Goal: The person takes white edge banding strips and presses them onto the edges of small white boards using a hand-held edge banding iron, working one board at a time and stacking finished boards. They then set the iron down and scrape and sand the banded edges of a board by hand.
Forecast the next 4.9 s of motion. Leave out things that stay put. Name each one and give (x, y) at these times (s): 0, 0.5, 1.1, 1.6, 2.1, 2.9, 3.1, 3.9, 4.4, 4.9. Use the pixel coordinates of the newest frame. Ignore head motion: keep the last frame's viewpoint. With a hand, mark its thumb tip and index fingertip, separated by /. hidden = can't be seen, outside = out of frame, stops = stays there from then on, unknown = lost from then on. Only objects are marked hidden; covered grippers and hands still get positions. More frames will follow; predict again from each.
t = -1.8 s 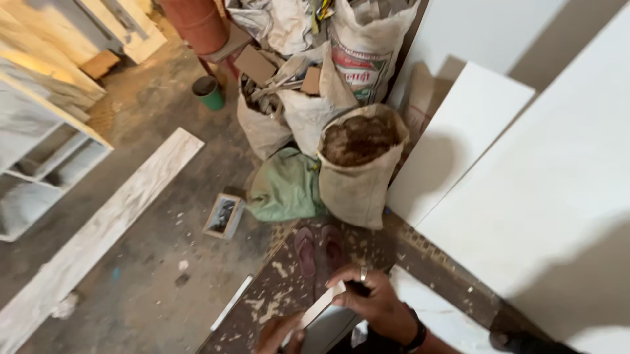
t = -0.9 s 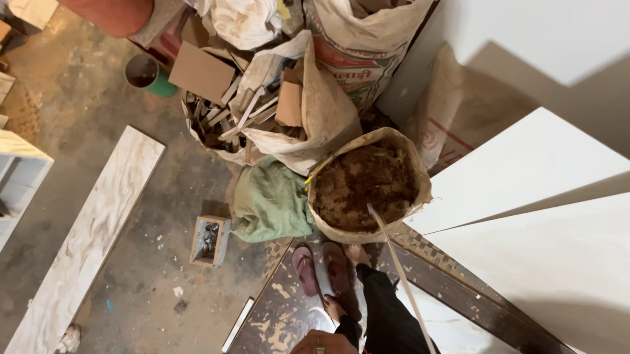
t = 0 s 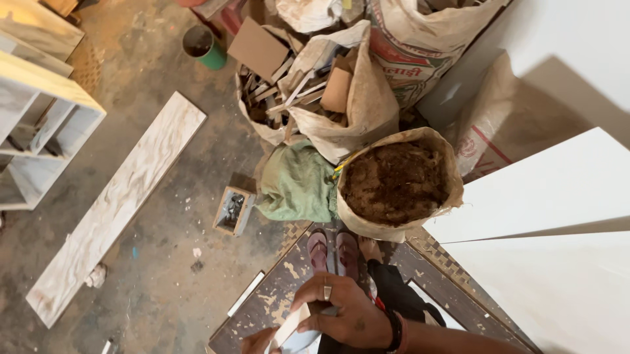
small white board: (298, 332) (298, 321) (291, 330) (307, 295) (280, 330) outside outside outside outside outside
coiled white edge banding strip: (292, 322) (290, 310) (281, 317) (300, 294) (271, 328) outside outside outside outside outside
left hand: (279, 334)/(278, 321) (278, 344)/(271, 325) (276, 346)/(269, 330) unknown
right hand: (300, 331)/(296, 311) (309, 297)/(299, 283) (287, 316)/(279, 298) (306, 294)/(298, 290) (278, 331)/(270, 320) outside outside outside outside outside

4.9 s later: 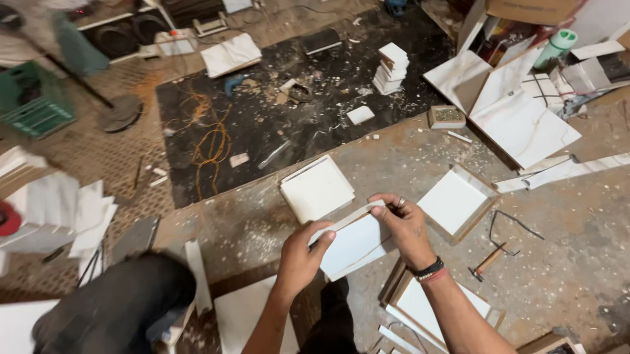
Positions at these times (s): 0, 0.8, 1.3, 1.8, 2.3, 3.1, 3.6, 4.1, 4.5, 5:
small white board: (352, 241) (371, 33) outside outside outside (347, 98) (351, 99) (347, 96) (341, 97) (341, 100)
coiled white edge banding strip: (346, 219) (369, 64) outside outside (336, 26) (354, 115) (353, 120) (349, 118) stops
left hand: (332, 233)/(329, 225) (359, 21)/(355, 25) outside outside outside/(331, 0) (352, 94)/(354, 97) (355, 97)/(357, 102) (351, 95)/(352, 100) stops
right hand: (375, 210)/(372, 204) (381, 21)/(377, 20) outside outside outside/(317, 8) (344, 97)/(345, 102) (347, 99)/(348, 105) (343, 96)/(345, 100) (334, 96)/(335, 102) (299, 108)/(295, 114)

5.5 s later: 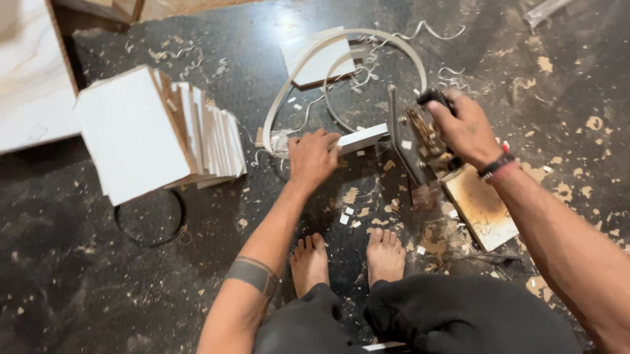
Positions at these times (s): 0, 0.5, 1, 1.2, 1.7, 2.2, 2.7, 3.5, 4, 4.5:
small white board: (359, 141) (348, 144) (319, 189) (326, 192) (333, 201) (352, 221) (367, 185) (362, 134) stops
coiled white edge banding strip: (346, 84) (345, 82) (335, 110) (335, 110) (335, 110) (346, 119) (345, 115) (333, 88) (333, 95) (333, 96)
metal iron with black handle: (421, 138) (368, 130) (368, 155) (432, 155) (503, 193) (514, 192) stops
left hand: (337, 148)/(339, 138) (338, 145)/(337, 137) (297, 170)/(288, 163) (314, 192)/(301, 175) (315, 200)/(307, 190) (338, 219)/(333, 215) (343, 188)/(345, 179) (347, 140)/(346, 130) stops
right hand: (434, 106)/(437, 113) (368, 96)/(381, 93) (378, 129)/(383, 130) (438, 133)/(445, 133) (497, 171)/(513, 164) (364, 218)/(369, 186) (393, 189)/(388, 177) (373, 134)/(368, 118) (368, 134)/(366, 124) (388, 130)/(387, 118)

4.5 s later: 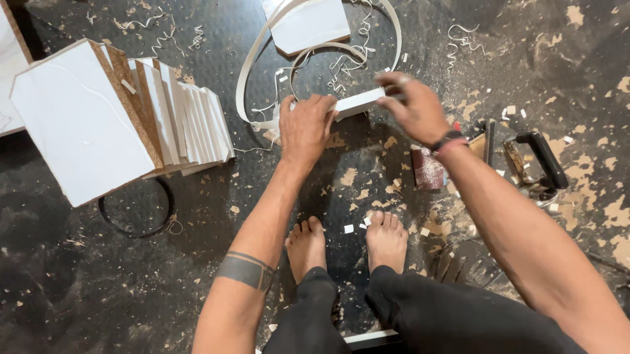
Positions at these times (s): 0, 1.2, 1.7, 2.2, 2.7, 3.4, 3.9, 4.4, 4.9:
small white board: (352, 105) (346, 106) (312, 120) (304, 123) (304, 114) (301, 113) (304, 117) (326, 115) (300, 124)
coiled white edge banding strip: (321, 59) (316, 48) (314, 46) (313, 45) (327, 45) (327, 43) (322, 43) (314, 45) (320, 40)
metal iron with black handle: (527, 165) (384, 93) (333, 102) (321, 103) (340, 97) (337, 95) (330, 96) (378, 89) (315, 102)
left hand: (336, 112)/(334, 103) (341, 108)/(341, 99) (306, 123)/(303, 114) (304, 124)/(300, 108) (303, 112)/(298, 93) (301, 115)/(297, 97) (306, 116)/(302, 103) (309, 123)/(302, 111) (308, 125)/(303, 112)
right hand: (384, 97)/(382, 83) (385, 52)/(398, 49) (326, 58)/(343, 50) (311, 66)/(324, 58) (293, 55)/(308, 40) (295, 59)/(309, 46) (303, 63)/(317, 49) (369, 49)/(385, 39) (309, 74)/(322, 59)

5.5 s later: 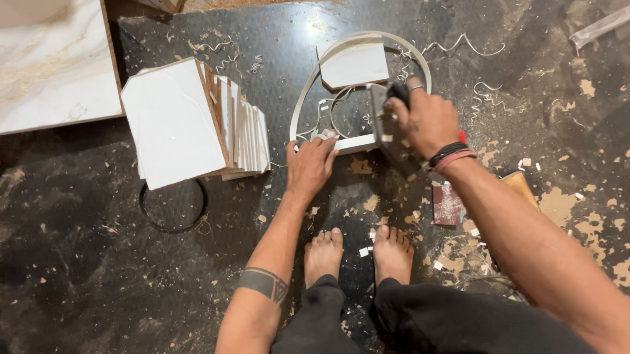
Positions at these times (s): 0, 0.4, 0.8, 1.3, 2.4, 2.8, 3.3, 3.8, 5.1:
small white board: (351, 146) (366, 140) (356, 142) (371, 140) (352, 145) (360, 145) (370, 146) (339, 147) (361, 147)
metal iron with black handle: (396, 130) (403, 125) (400, 123) (444, 124) (537, 212) stops
left hand: (337, 150)/(336, 138) (356, 140)/(357, 125) (343, 152)/(342, 134) (346, 146)/(344, 136) (340, 152)/(339, 140) (343, 148)/(343, 137) (367, 157)/(361, 121) (344, 157)/(339, 145) (348, 156)/(347, 149)
right hand: (393, 98)/(410, 96) (399, 94)/(417, 83) (395, 94)/(413, 84) (443, 92)/(455, 91) (331, 125)/(344, 130) (367, 111)/(381, 133) (371, 119)/(379, 129) (328, 114)/(342, 122) (422, 129)/(416, 137)

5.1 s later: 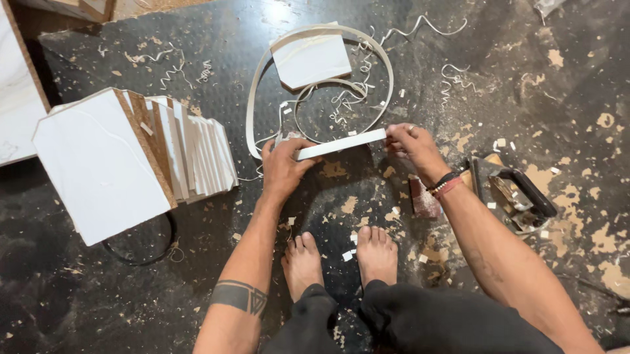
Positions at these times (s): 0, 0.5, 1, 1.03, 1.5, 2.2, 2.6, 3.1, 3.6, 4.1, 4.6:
small white board: (330, 148) (329, 150) (316, 154) (315, 155) (330, 151) (338, 145) (345, 152) (338, 148) (344, 143) stops
coiled white edge banding strip: (321, 85) (320, 86) (319, 84) (320, 84) (319, 85) (334, 88) (340, 95) (352, 97) (348, 97) (347, 94) (341, 97)
metal iron with black handle: (514, 195) (514, 195) (514, 195) (514, 195) (514, 195) (514, 195) (514, 195) (514, 195) (491, 195) (407, 152) (404, 146)
left hand: (318, 159)/(316, 152) (317, 161)/(314, 150) (316, 163)/(311, 150) (316, 164)/(311, 150) (317, 163)/(315, 152) (335, 150)/(330, 135) (334, 160)/(335, 143) (318, 153)/(317, 141) (325, 145)/(323, 135) (326, 147)/(326, 136) (328, 149)/(329, 137)
right hand: (390, 122)/(385, 131) (378, 134)/(391, 137) (308, 120)/(312, 118) (302, 122)/(310, 122) (354, 92)/(355, 119) (353, 149)/(351, 124) (364, 156)/(359, 141) (428, 160)/(444, 135) (495, 173)/(501, 178) (433, 96)/(418, 118) (418, 88)/(414, 108)

